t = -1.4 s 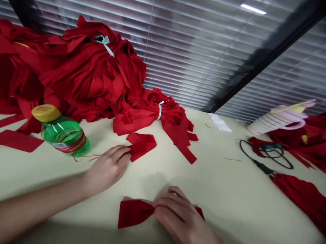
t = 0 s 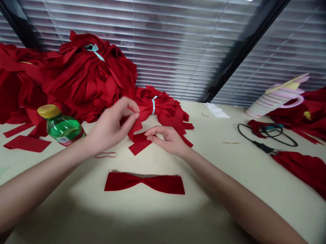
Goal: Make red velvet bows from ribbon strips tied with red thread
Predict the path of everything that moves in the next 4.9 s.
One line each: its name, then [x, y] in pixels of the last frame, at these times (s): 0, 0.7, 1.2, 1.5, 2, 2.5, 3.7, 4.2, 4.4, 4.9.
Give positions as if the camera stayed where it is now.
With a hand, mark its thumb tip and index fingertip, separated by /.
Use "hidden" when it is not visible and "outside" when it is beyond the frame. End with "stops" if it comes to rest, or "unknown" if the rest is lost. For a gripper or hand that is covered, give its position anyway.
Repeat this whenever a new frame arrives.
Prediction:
red velvet ribbon strip: [142, 139] [147, 109] [149, 118] [152, 132] [152, 149] [153, 153] [158, 155] stops
left hand: [138, 119]/[137, 115] [89, 82]/[86, 68] [87, 107]/[80, 102] [95, 110]/[90, 107] [109, 129]/[113, 128] [149, 128]/[142, 132] [166, 127]/[165, 129] [163, 128]/[166, 132] [167, 124]/[168, 133] [168, 120]/[170, 132]
right hand: [148, 137]/[144, 136] [189, 130]/[186, 132] [217, 122]/[220, 126] [213, 127]/[216, 128] [198, 142]/[192, 137] [170, 134]/[172, 128] [171, 127]/[172, 127] [172, 128]/[168, 130] [171, 129]/[169, 131] [170, 132]/[165, 139]

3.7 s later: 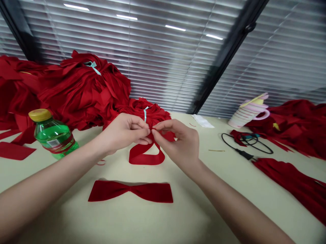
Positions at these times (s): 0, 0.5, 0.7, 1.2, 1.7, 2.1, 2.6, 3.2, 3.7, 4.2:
red velvet ribbon strip: [146, 159] [146, 159] [145, 159] [144, 160] [142, 164] [147, 168] [152, 158] stops
left hand: [152, 131]/[152, 133] [150, 132]/[152, 136] [152, 128]/[154, 136] [153, 125]/[155, 135] [153, 126]/[147, 134] [150, 126]/[145, 135] [146, 125]/[146, 127] [144, 127]/[147, 128] [148, 131]/[149, 133] [148, 132]/[148, 135]
right hand: [156, 131]/[156, 130] [157, 132]/[153, 133] [156, 132]/[154, 133] [155, 135]/[150, 141] [154, 136]/[149, 118] [152, 131]/[152, 127] [155, 128]/[154, 124] [153, 128]/[154, 129] [154, 134]/[155, 133] [153, 133]/[155, 134]

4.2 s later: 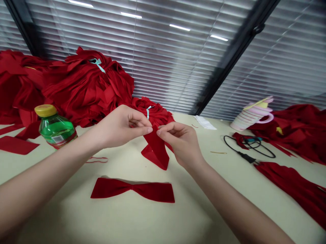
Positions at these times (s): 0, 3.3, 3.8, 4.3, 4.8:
red velvet ribbon strip: [155, 157] [135, 155] [135, 155] [137, 153] [112, 142]
right hand: [157, 132]/[160, 133] [166, 156]/[165, 158] [167, 161]/[165, 159] [168, 173]/[166, 156] [104, 151]/[114, 147]

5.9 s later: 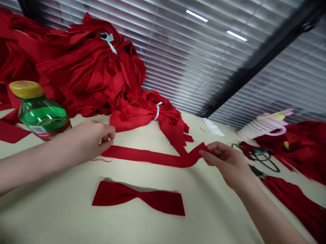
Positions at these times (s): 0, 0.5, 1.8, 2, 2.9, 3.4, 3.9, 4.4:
left hand: [110, 140]/[107, 145] [145, 156]/[145, 160] [144, 159]/[144, 165] [145, 159]/[147, 164] [158, 161]/[157, 162] [154, 162]/[155, 165] stops
right hand: [199, 151]/[205, 153] [156, 158]/[158, 160] [158, 160]/[154, 158] [156, 162]/[151, 160] [157, 164]/[154, 162] [158, 164]/[159, 160] [158, 163]/[158, 151] [158, 163]/[158, 149]

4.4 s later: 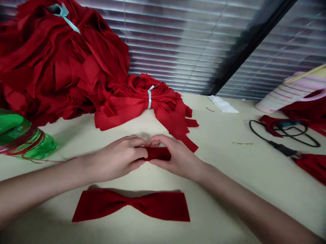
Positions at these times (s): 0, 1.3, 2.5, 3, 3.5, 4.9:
red velvet ribbon strip: [152, 153] [129, 171] [127, 186] [133, 180] [132, 181] [136, 183]
left hand: [145, 160]/[147, 162] [103, 167]/[109, 174] [90, 180]/[102, 177] [94, 174]/[100, 169] [94, 176]/[100, 173] unknown
right hand: [152, 160]/[149, 144] [147, 175]/[143, 183] [172, 172]/[165, 169] [181, 177]/[171, 172] [180, 180]/[173, 175] [177, 173]/[171, 169]

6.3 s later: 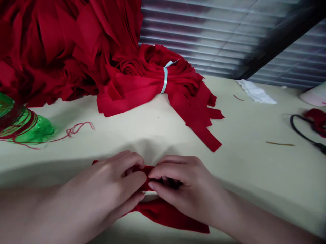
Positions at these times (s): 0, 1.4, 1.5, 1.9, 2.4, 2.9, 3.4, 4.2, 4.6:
left hand: [144, 193]/[141, 193] [132, 188]/[137, 195] [133, 187]/[139, 194] [128, 184]/[139, 189] [125, 182]/[137, 186] [128, 187]/[136, 191] [128, 183]/[139, 189] [132, 182]/[140, 185] [128, 182]/[133, 189]
right hand: [153, 182]/[150, 185] [152, 178]/[145, 185] [151, 181]/[145, 185] [152, 180]/[142, 181] [152, 179]/[144, 184] [151, 178]/[143, 184] [149, 179]/[145, 188] [149, 177]/[147, 185] [150, 179]/[149, 187]

